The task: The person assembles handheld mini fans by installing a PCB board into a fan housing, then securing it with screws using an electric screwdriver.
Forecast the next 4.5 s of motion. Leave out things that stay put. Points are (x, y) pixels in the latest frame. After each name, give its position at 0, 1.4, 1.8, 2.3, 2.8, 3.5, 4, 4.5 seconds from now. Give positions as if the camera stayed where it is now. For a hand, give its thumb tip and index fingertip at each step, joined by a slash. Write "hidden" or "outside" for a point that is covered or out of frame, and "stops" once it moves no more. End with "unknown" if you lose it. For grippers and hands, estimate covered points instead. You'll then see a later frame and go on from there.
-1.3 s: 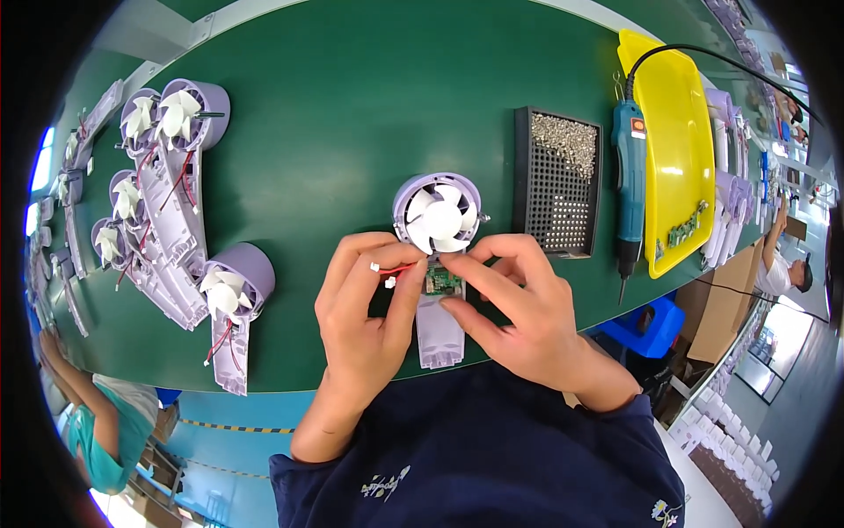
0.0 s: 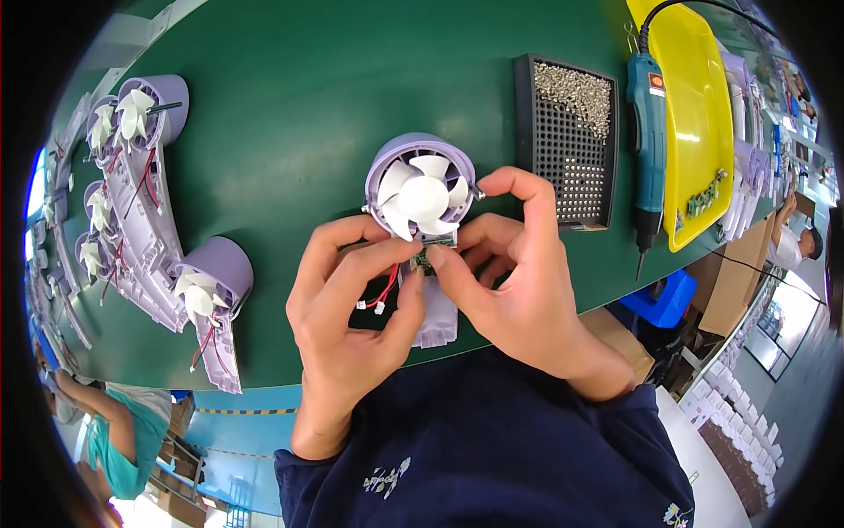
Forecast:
purple mini fan housing: (422, 227) (424, 221) (424, 223) (424, 226) (427, 218) (478, 180) (452, 186) (448, 187)
teal electric screwdriver: (648, 145) (648, 145) (648, 145) (648, 145) (641, 130) (760, 253) (722, 239) (725, 247)
small green circuit board: (430, 257) (430, 253) (429, 261) (432, 249) (436, 241) (486, 207) (464, 212) (460, 212)
left hand: (410, 271)/(407, 242) (397, 251)/(391, 236) (413, 279)/(423, 246) (420, 268)/(419, 231) (423, 259)/(419, 221) (466, 227)/(470, 190) (441, 239)/(440, 203) (437, 240)/(438, 202)
right hand: (434, 260)/(481, 186) (436, 266)/(482, 151) (434, 260)/(485, 151) (446, 265)/(479, 146) (638, 166)/(673, 141) (782, 359)/(795, 225) (746, 371)/(750, 204) (738, 380)/(745, 203)

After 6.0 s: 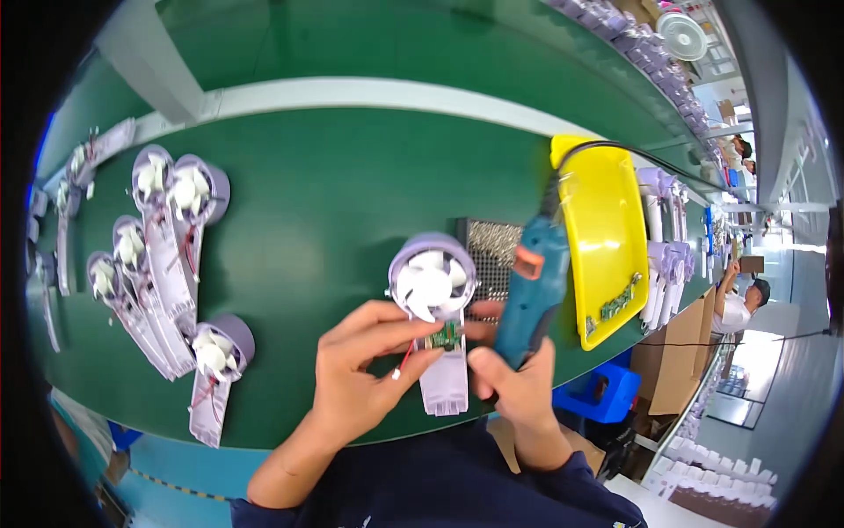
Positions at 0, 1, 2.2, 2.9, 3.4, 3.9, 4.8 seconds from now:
purple mini fan housing: (437, 314) (525, 142) (528, 149) stops
purple mini fan housing: (216, 374) (216, 374) (216, 374) (216, 374) (216, 374) (216, 374) (268, 366)
teal electric screwdriver: (530, 301) (563, 159) (641, 283) (468, 316) (461, 336) (469, 340) (498, 326)
small green circuit board: (440, 337) (530, 149) stops
small green circuit board: hidden hidden (587, 306) (399, 377) (401, 381) (407, 391) (426, 376)
left hand: (432, 354)/(435, 320) (509, 154)/(508, 128) (508, 214)/(518, 141) (392, 394)/(388, 358) (388, 389)/(390, 372) (392, 397)/(392, 384) (266, 398)/(265, 380)
right hand: (469, 351)/(481, 307) (546, 155)/(542, 163) (601, 303)/(605, 284) (413, 390)/(419, 339) (411, 398)/(412, 351) (415, 409)/(415, 362) (427, 397)/(437, 343)

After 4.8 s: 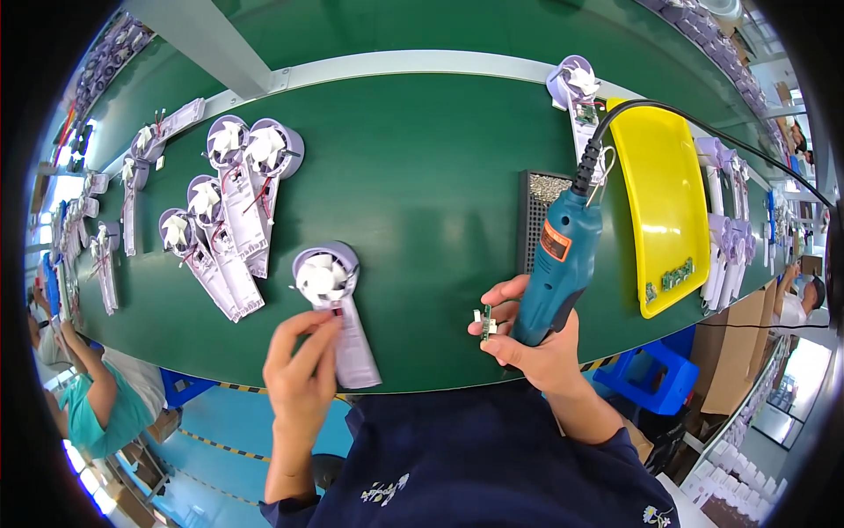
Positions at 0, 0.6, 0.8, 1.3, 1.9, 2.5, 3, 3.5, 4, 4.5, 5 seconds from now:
purple mini fan housing: (336, 306) (423, 298) (427, 301) (423, 304) (433, 286) (429, 296) (423, 296) (426, 293) (469, 272) (448, 279) (442, 286)
teal electric screwdriver: (555, 275) (508, 276) (488, 283) (459, 297) (431, 304) (488, 253) (479, 250) (525, 248) (678, 275) (623, 273) (607, 297)
small green circuit board: (485, 322) (463, 318) (452, 319) (431, 321) (433, 317) (434, 313) (428, 314) (434, 308) (474, 289) (455, 297) (447, 303)
left hand: (330, 340)/(332, 321) (411, 320)/(425, 304) (422, 328)/(431, 316) (409, 310)/(406, 296) (402, 313)/(400, 290) (416, 325)/(415, 304) (415, 331)/(409, 305) (426, 326)/(421, 294) (465, 307)/(468, 272) (443, 314)/(445, 281) (436, 318)/(435, 286)
right hand: (484, 343)/(497, 290) (469, 335)/(482, 292) (455, 337)/(474, 292) (439, 345)/(459, 292) (462, 343)/(448, 292) (441, 314)/(468, 284) (437, 317)/(462, 279) (490, 308)/(496, 282) (722, 350)/(685, 235) (682, 358)/(633, 217) (645, 386)/(602, 255)

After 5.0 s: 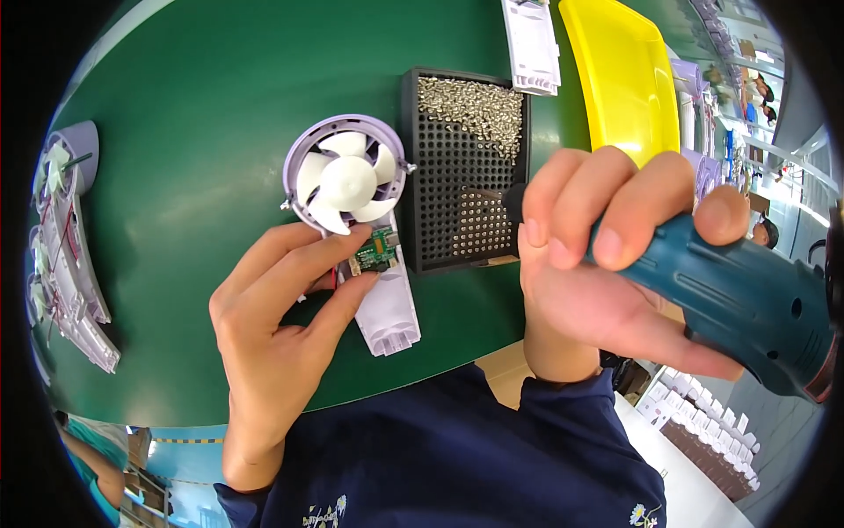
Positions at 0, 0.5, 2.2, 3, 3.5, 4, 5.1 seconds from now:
purple mini fan housing: (361, 227) (359, 222) (359, 227) outside outside outside outside
teal electric screwdriver: (692, 273) (589, 421) (485, 164) (673, 203) (624, 188) (626, 214) (465, 232)
small green circuit board: (374, 252) (369, 245) (376, 257) outside outside outside outside
small green circuit board: hidden hidden hidden hidden (610, 197) (576, 244) (386, 293)
left hand: (362, 278)/(351, 230) (364, 270)/(355, 224) (367, 274)/(359, 213) (371, 10)/outside outside (460, 262)/(493, 228) (368, 301)/(361, 268)
right hand: (714, 398)/(742, 228) outside/(625, 478) (410, 266)/(418, 220) (647, 201)/(648, 188) (602, 215)/(622, 194) (593, 244)/(584, 204) (396, 318)/(388, 248)

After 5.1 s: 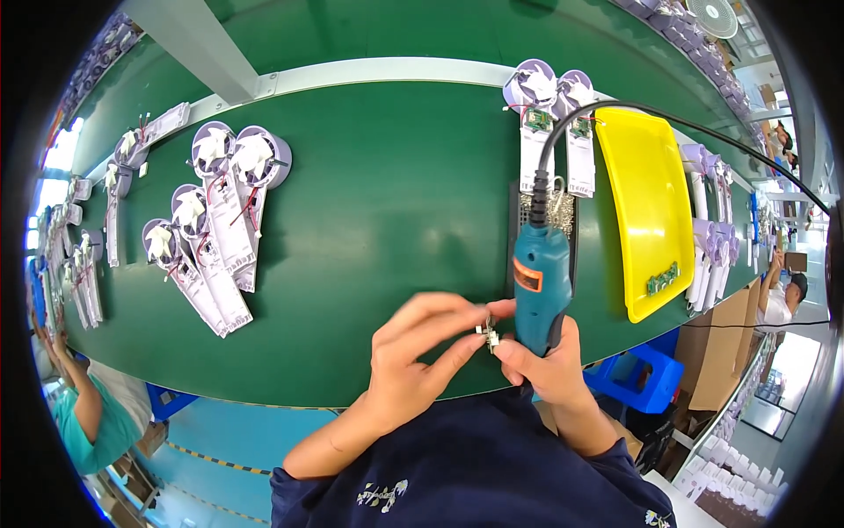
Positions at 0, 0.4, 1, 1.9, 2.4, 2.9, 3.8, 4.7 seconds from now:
purple mini fan housing: (256, 189) (256, 189) (256, 189) (256, 189) (254, 190) (274, 194) (425, 319) (430, 315)
teal electric screwdriver: (541, 297) (533, 296) (531, 321) (530, 285) (539, 291) (548, 300) (535, 303) (469, 314)
small green circuit board: (488, 331) (480, 337) (485, 355) (488, 311) (493, 320) (501, 334) (484, 338) (446, 337)
left hand: (475, 335)/(481, 306) (466, 338)/(471, 317) (467, 359)/(471, 343) (255, 242)/(230, 199) (240, 219)/(235, 205) (262, 185)/(257, 185) (409, 363)/(428, 329) (417, 324)/(411, 312)
right hand: (490, 351)/(490, 306) (486, 351)/(483, 307) (483, 379)/(480, 322) (487, 332)/(485, 301) (492, 342)/(489, 306) (492, 356)/(495, 314) (481, 360)/(483, 321) (464, 353)/(469, 311)

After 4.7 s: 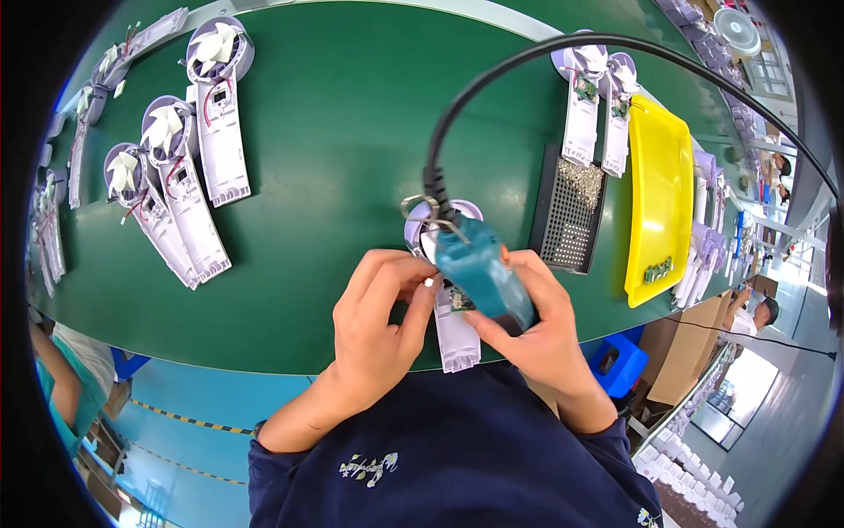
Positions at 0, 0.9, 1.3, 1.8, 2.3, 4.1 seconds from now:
purple mini fan housing: (447, 275) (449, 271) (446, 272) (443, 274) (440, 271) (456, 238)
teal electric screwdriver: (485, 277) (506, 232) (496, 232) (493, 232) (498, 223) (697, 266)
small green circuit board: (458, 300) (453, 289) (448, 290) (447, 291) (444, 292) (457, 259)
left hand: (428, 283)/(427, 270) (424, 292)/(435, 277) (427, 298)/(429, 280) (430, 311)/(429, 281) (434, 313)/(444, 276) (447, 276)/(456, 238)
right hand: (474, 319)/(487, 274) (459, 286)/(481, 267) (454, 286)/(477, 268) (455, 289)/(476, 266) (455, 286)/(477, 260) (714, 323)/(705, 231)

